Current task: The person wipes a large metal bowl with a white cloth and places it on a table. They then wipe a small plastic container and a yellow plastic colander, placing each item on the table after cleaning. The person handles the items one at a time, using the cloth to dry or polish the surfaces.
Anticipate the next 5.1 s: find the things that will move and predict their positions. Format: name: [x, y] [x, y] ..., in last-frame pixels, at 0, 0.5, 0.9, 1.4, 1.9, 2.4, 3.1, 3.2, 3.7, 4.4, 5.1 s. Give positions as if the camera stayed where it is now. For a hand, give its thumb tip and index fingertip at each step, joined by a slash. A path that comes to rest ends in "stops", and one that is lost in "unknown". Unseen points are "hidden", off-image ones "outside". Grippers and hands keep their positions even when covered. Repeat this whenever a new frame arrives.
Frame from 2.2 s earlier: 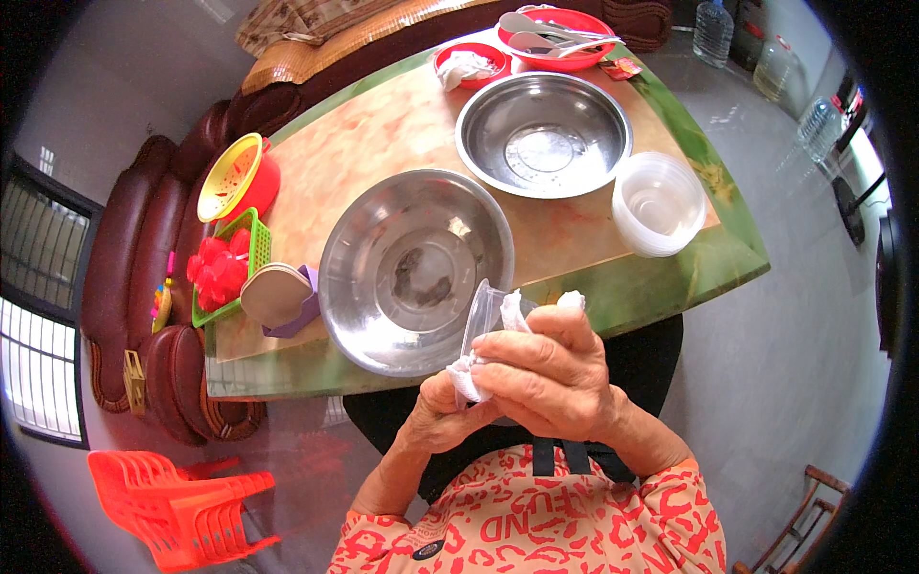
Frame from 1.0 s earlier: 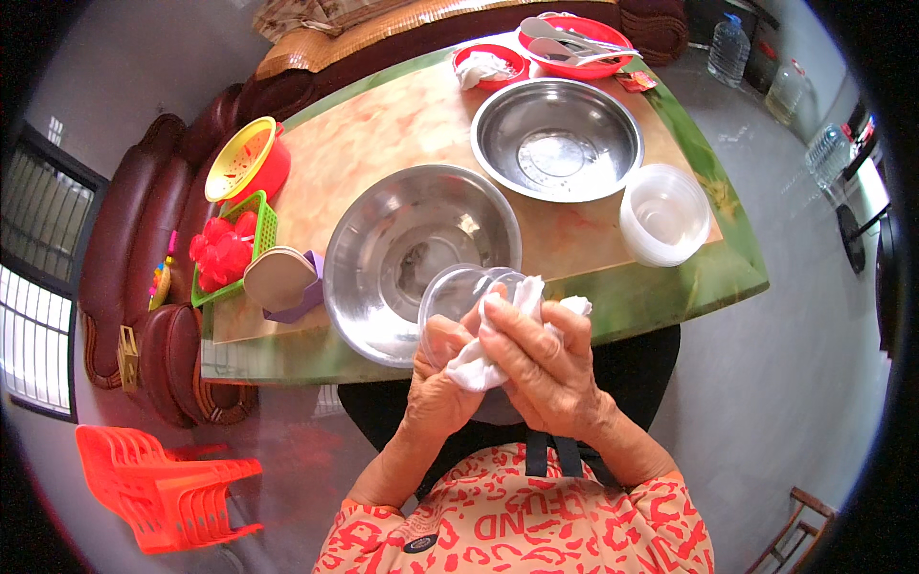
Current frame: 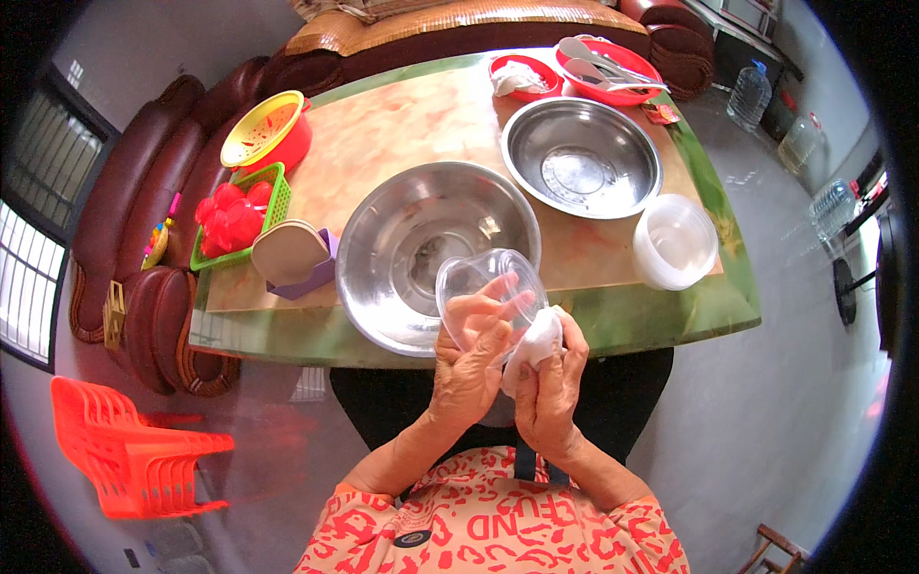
clear plastic container: [490, 303] [494, 292] [474, 279] [503, 282] [511, 253] [525, 247] [536, 242] [540, 247] [599, 269] [472, 296] [434, 247]
white wiping cloth: [536, 343] [518, 331] [567, 302] [619, 293] stops
yellow plastic colander: [263, 131] [263, 131] [263, 131] [263, 131] [263, 131] [263, 131] [252, 116] [271, 113] [421, 236] [432, 258] [432, 258]
left hand: [501, 329]/[495, 306] [450, 317]/[503, 290] [444, 302]/[463, 277] [492, 309]/[508, 304] [442, 287]/[446, 285] [264, 165]/[261, 148] [251, 160]/[249, 156] [255, 173]/[254, 165] [373, 328]/[379, 307] [440, 378]/[385, 279] [444, 273]/[399, 213]
right hand: [526, 361]/[541, 322] [497, 366]/[489, 347] [563, 323]/[559, 300] [531, 327]/[551, 240] [529, 274]/[554, 215] [536, 250]/[567, 208] [545, 252]/[575, 206] [546, 257]/[574, 208] [636, 304]/[635, 229] [472, 346]/[517, 249] [569, 299]/[602, 245]

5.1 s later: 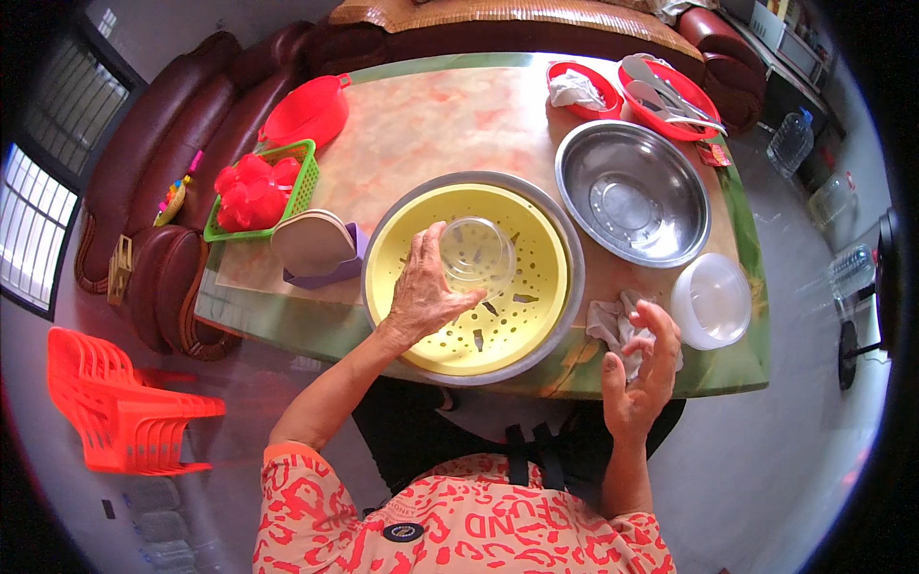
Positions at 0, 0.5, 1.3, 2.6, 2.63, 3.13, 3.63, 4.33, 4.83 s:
clear plastic container: [472, 263] [464, 220] stops
clear plastic container: [714, 298] [714, 298] [709, 299] [649, 304] [648, 312] [633, 353] [572, 400] [456, 359] [462, 360]
white wiping cloth: [617, 327] [617, 327] [688, 366] [681, 396] [695, 398] [677, 385] [638, 408] [546, 376] [453, 360]
left hand: [479, 292]/[441, 220] [481, 295]/[448, 219] [679, 345]/[691, 329] [624, 356]/[637, 347] [618, 364]/[633, 354] [614, 404]/[594, 312] [544, 389]/[576, 324] [405, 333]/[455, 297] [416, 337]/[458, 301]
right hand: [608, 353]/[653, 308] [625, 372]/[645, 342] [651, 363]/[664, 360] [663, 388]/[681, 374] [673, 391]/[691, 377] [664, 368]/[682, 351] [637, 389]/[646, 366] [564, 380]/[570, 359] [484, 379]/[478, 353]

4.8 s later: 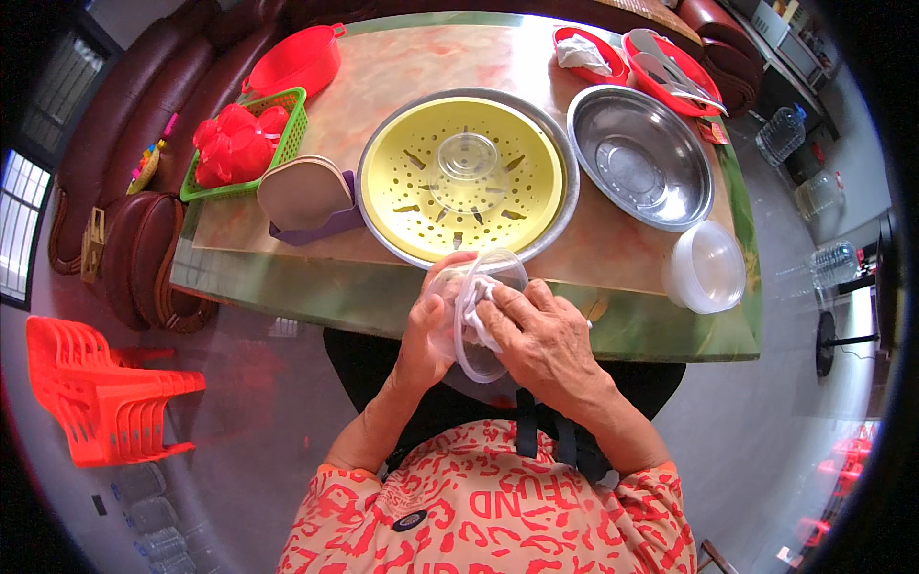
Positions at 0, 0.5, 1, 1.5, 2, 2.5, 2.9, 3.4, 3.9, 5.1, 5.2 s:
clear plastic container: [478, 314] [506, 313] [509, 300] [510, 316] [517, 336] [511, 326] [532, 307] [532, 330] [525, 331] [525, 340] [528, 344]
white wiping cloth: [481, 310] [499, 311] [483, 305] [476, 345] [510, 316] [493, 360] [505, 344] [529, 314] [492, 341] [508, 328] [497, 356]
left hand: [429, 288]/[465, 253] [455, 284]/[495, 249] [450, 271]/[495, 238] [454, 282]/[508, 250] [467, 298]/[501, 270] [444, 276]/[511, 256] [498, 366]/[479, 237] [489, 312]/[515, 267] [471, 307]/[508, 273] [462, 298]/[522, 289] [459, 297]/[530, 289]
right hand: [497, 335]/[490, 307] [514, 330]/[514, 308] [491, 321]/[492, 289] [495, 368]/[487, 347] [528, 343]/[532, 324] [517, 391]/[516, 362] [519, 378]/[527, 349] [539, 344]/[546, 321] [502, 363]/[501, 347] [508, 370]/[516, 328] [509, 385]/[505, 358]

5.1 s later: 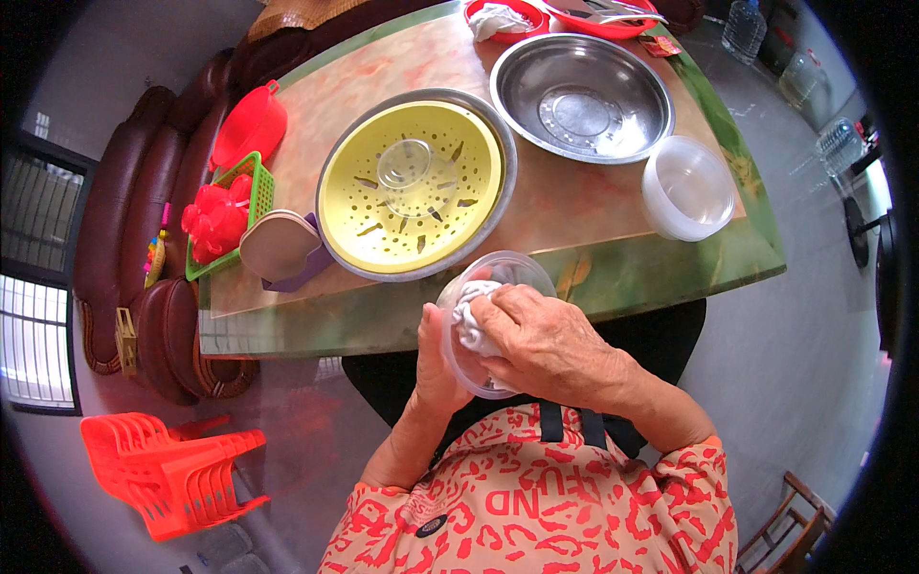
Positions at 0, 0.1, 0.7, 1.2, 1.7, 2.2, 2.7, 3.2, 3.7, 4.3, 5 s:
clear plastic container: [497, 323] [499, 326] [503, 331] [501, 321] [500, 321] [502, 323] [509, 328] [496, 314] [503, 296] [496, 294] [488, 309]
white wiping cloth: [475, 316] [469, 346] [480, 356] [492, 277] [510, 334] [499, 331] [512, 295] [524, 309] [485, 292] [455, 311] [510, 301]
left hand: [415, 299]/[487, 272] [410, 300]/[492, 270] [426, 302]/[485, 271] [429, 298]/[492, 273] [426, 297]/[486, 274] [436, 291]/[488, 269] [437, 290]/[503, 277] [424, 290]/[480, 266] [443, 284]/[488, 256] [439, 323]/[481, 307] [411, 294]/[460, 250]
right hand: [488, 356]/[482, 313] [491, 371]/[473, 346] [500, 365]/[497, 351] [506, 304]/[501, 271] [533, 341]/[532, 323] [518, 355]/[521, 334] [525, 316]/[523, 285] [535, 315]/[542, 287] [482, 307]/[471, 269] [457, 331]/[450, 288] [532, 315]/[525, 284]

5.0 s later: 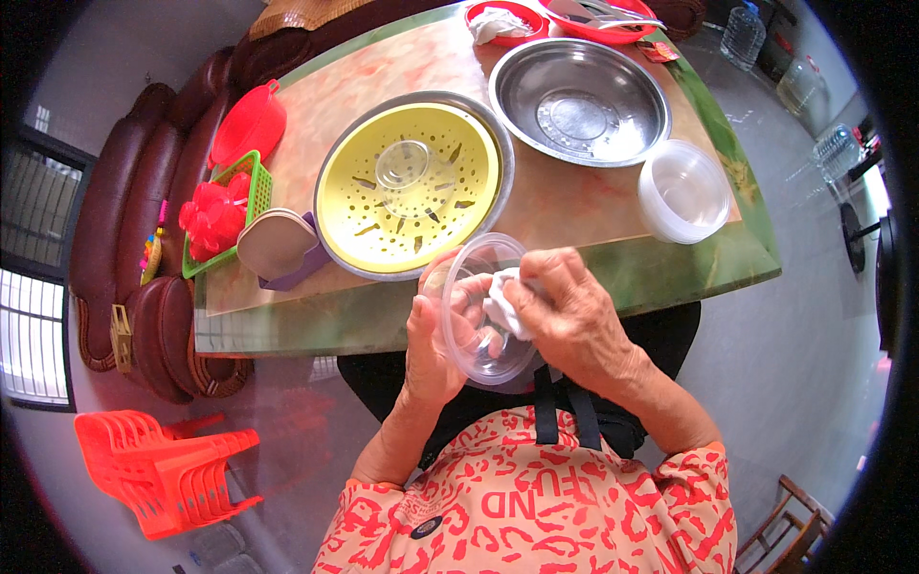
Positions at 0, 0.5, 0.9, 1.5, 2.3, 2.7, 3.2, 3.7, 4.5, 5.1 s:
clear plastic container: [484, 309] [490, 314] [481, 311] [484, 312] [496, 290] [523, 301] [534, 280] [536, 291] [531, 292] [523, 308]
white wiping cloth: [505, 301] [479, 312] [476, 297] [478, 367] [545, 349] [550, 368] [523, 326] [545, 275] [522, 304] [520, 279]
left hand: [408, 293]/[457, 251] [404, 294]/[470, 252] [390, 299]/[462, 254] [396, 293]/[459, 253] [430, 287]/[504, 262] [533, 374]/[545, 339] [533, 340]/[540, 309] [541, 347]/[549, 336] [544, 339]/[541, 296] [532, 354]/[532, 341]
right hand: [528, 315]/[521, 284] [498, 320]/[483, 283] [487, 323]/[477, 276] [500, 380]/[486, 356] [532, 333]/[541, 315] [555, 347]/[550, 329] [516, 346]/[526, 313] [553, 294]/[548, 253] [529, 326]/[530, 307] [531, 298]/[533, 276]

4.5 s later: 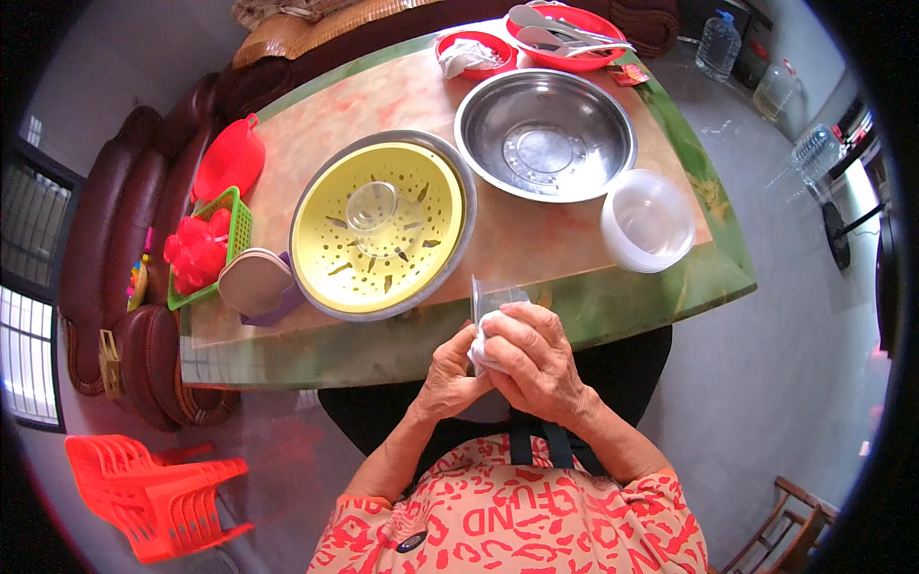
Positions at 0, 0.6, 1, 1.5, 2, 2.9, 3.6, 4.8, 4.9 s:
clear plastic container: [497, 327] [490, 343] [487, 356] [479, 354] [462, 333] [463, 329] [488, 336] [489, 370] [487, 373]
white wiping cloth: [485, 342] [482, 318] [475, 330] [461, 353] [488, 285] [501, 349] [521, 299] [497, 355] [488, 355]
left hand: [511, 372]/[507, 331] [500, 386]/[500, 374] [494, 396]/[492, 394] [490, 395]/[493, 377] [452, 356]/[458, 350] [425, 339]/[450, 323] [471, 352]/[487, 342] [514, 386]/[513, 350] [510, 382]/[506, 347]
right hand: [493, 361]/[492, 345] [494, 335]/[494, 315] [486, 333]/[485, 313] [474, 369]/[477, 344] [494, 302]/[494, 266] [505, 384]/[501, 338] [529, 303]/[523, 285] [493, 367]/[493, 340] [486, 369]/[485, 342]

